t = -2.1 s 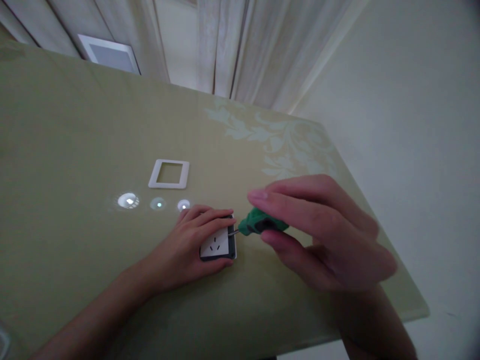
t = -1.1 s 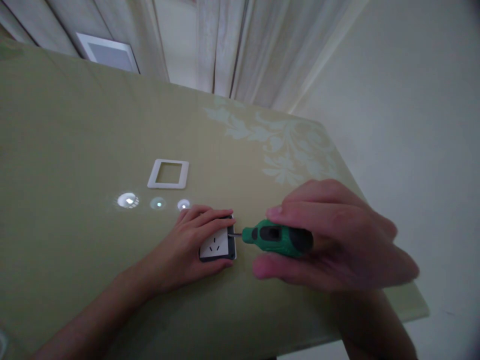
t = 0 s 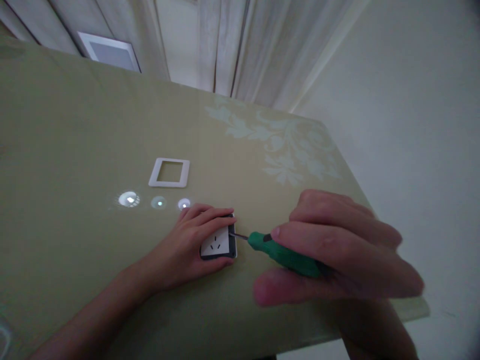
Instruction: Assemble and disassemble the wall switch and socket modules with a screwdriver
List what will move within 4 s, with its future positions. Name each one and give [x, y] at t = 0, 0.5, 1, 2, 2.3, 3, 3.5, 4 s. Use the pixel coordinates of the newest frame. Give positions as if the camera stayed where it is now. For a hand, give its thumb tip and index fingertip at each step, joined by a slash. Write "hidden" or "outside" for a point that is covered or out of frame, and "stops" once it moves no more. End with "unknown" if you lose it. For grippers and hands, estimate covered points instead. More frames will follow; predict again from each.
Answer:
green and black screwdriver: [276, 249] [274, 238] [266, 227] [269, 224] [267, 223] [268, 229] [271, 234] [264, 223]
right hand: [244, 287]/[273, 243] [259, 243]/[263, 226] [270, 243]/[252, 212] [270, 241]/[253, 207] [267, 243]/[252, 208] [258, 249]/[248, 202] [261, 242]/[253, 205] [257, 239]/[255, 208]

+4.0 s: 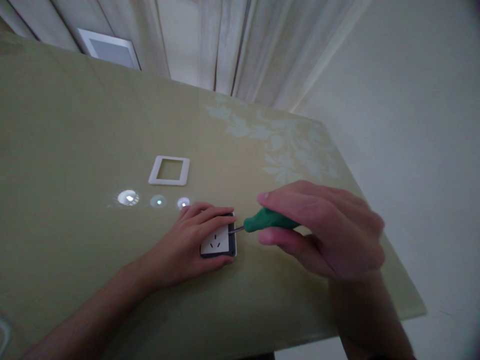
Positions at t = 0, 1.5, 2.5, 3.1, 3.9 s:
green and black screwdriver: [265, 220] [257, 241] [264, 225] [334, 225] [289, 197]
white square faceplate frame: [169, 170] [169, 170] [169, 170] [169, 170] [229, 259]
left hand: [227, 254]/[237, 222] [227, 253]/[237, 221] [228, 253]/[237, 221] [230, 257]/[230, 214] [210, 240]/[203, 239]
right hand: [257, 237]/[256, 205] [262, 247]/[242, 221] [260, 239]/[252, 204] [291, 221]/[343, 203] [295, 198]/[293, 198]

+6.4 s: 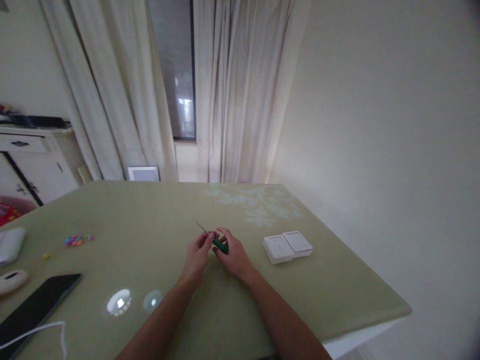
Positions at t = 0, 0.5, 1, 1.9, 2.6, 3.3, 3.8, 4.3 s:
left hand: [215, 231]/[215, 233] [207, 229]/[206, 226] [206, 229]/[207, 226] [204, 229]/[205, 226] stops
right hand: [212, 248]/[215, 229] [208, 247]/[210, 242] [207, 250]/[210, 244] [211, 248]/[215, 243] [207, 251]/[212, 246] stops

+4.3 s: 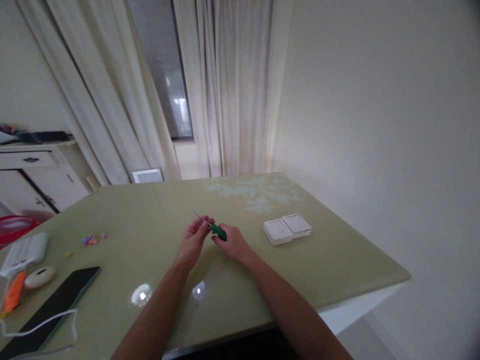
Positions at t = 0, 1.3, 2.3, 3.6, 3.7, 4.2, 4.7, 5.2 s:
green and black screwdriver: [213, 227] [214, 231] [216, 229] [214, 228] [214, 229] [212, 231] [276, 190] [299, 215]
left hand: [205, 219]/[207, 218] [209, 222]/[210, 222] [211, 222]/[210, 218] [205, 220]/[207, 219] [204, 220]/[206, 218] [204, 220]/[205, 219] [243, 240]/[241, 232] [280, 235]/[274, 224]
right hand: [210, 237]/[213, 234] [209, 238]/[213, 236] [212, 237]/[216, 234] [213, 238]/[216, 233] [212, 239]/[216, 234] [211, 238]/[215, 235] [264, 195]/[266, 194] [290, 219]/[294, 216]

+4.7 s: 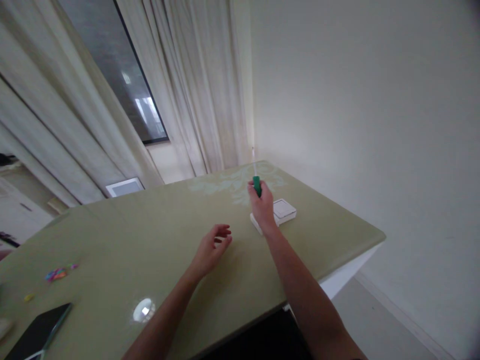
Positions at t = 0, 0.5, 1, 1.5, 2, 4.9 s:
green and black screwdriver: [257, 179] [284, 200] [231, 223] [215, 202] [196, 199] [182, 220]
white socket module with dark rim: [257, 223] [263, 220] [203, 254] [203, 258] stops
white square faceplate frame: [257, 220] [262, 218] [200, 253] [189, 225] [186, 224] [186, 224]
white wall switch module: [283, 211] [277, 209] [230, 245] stops
left hand: [230, 236]/[228, 228] [268, 223]/[261, 212] [211, 268]/[208, 244] [199, 233]/[193, 220] [197, 259]/[201, 239] [206, 267]/[209, 244]
right hand: [245, 186]/[248, 185] [276, 205]/[280, 201] [231, 234]/[234, 229] [214, 203]/[217, 207] [188, 201]/[193, 187] [182, 227]/[171, 220]

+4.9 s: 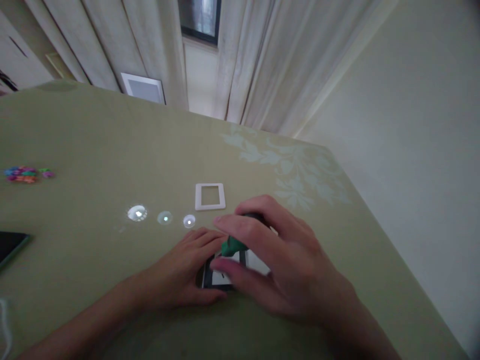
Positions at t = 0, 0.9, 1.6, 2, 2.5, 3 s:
green and black screwdriver: [233, 243] [232, 249] [226, 254] [264, 217] [246, 221] [247, 231]
white socket module with dark rim: [223, 271] [221, 275] [216, 278] [218, 269] [212, 262] [212, 261]
left hand: [225, 290]/[237, 254] [219, 261]/[216, 267] [219, 268]/[209, 268] [219, 296]/[238, 244] [214, 283]/[232, 238] [215, 281]/[233, 236]
right hand: [228, 259]/[213, 233] [222, 264]/[202, 229] [203, 286]/[200, 224] [258, 236]/[260, 191] [245, 239]/[239, 202] [244, 251]/[233, 218]

